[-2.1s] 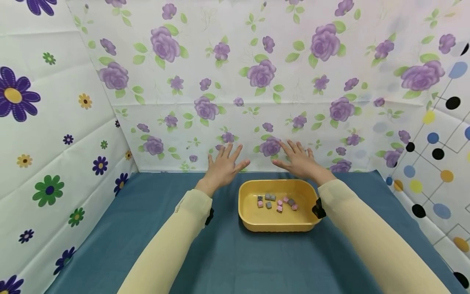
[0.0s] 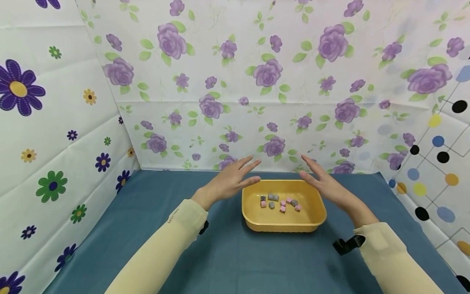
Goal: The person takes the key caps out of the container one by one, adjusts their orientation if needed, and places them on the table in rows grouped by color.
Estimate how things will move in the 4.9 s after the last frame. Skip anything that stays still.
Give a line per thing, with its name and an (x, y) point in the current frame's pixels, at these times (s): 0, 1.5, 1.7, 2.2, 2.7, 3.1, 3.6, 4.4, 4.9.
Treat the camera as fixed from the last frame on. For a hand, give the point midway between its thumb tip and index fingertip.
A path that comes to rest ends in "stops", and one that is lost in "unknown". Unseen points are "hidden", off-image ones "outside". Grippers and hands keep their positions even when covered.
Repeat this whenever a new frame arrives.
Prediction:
right hand: (297, 163) (314, 178) (315, 178) (317, 179) (319, 180) (316, 188) (314, 193) stops

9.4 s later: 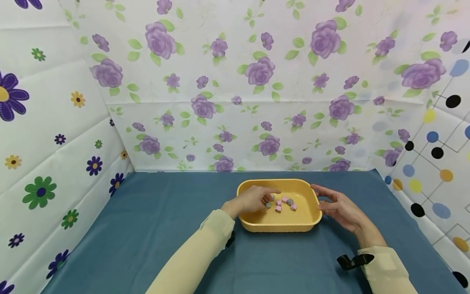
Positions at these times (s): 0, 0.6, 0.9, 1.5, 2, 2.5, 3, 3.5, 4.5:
gray key cap: (268, 204) (268, 205) (269, 202) (269, 193) (267, 191) (264, 191) (258, 188) (251, 185) (231, 184)
left hand: (270, 198) (271, 200) (272, 195) (272, 190) (267, 190) (263, 189) (258, 187) (251, 184) (232, 183)

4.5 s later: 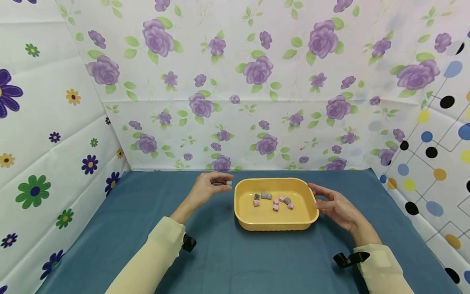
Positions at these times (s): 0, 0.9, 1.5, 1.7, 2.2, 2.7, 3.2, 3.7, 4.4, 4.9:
gray key cap: (229, 183) (212, 185) (198, 189) (195, 190) (185, 189) (183, 193) (186, 193) (191, 193) (196, 195) (201, 196)
left hand: (229, 182) (214, 184) (199, 187) (196, 187) (186, 187) (184, 189) (188, 190) (192, 190) (196, 192) (201, 194)

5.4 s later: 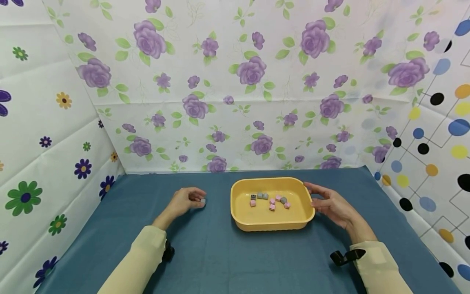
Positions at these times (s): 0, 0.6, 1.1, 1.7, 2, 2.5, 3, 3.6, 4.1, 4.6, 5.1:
left hand: (203, 198) (203, 200) (202, 196) (205, 188) (211, 187) (216, 184) (223, 183) (238, 180) (252, 180) (262, 178) (266, 182)

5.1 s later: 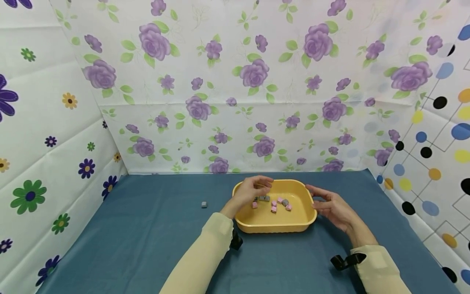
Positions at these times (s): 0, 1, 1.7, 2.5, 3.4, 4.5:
gray key cap: (261, 198) (261, 198) (263, 199) (267, 193) (268, 190) (267, 185)
left hand: (268, 184) (264, 193) (263, 195) (268, 189) (268, 186) (268, 182)

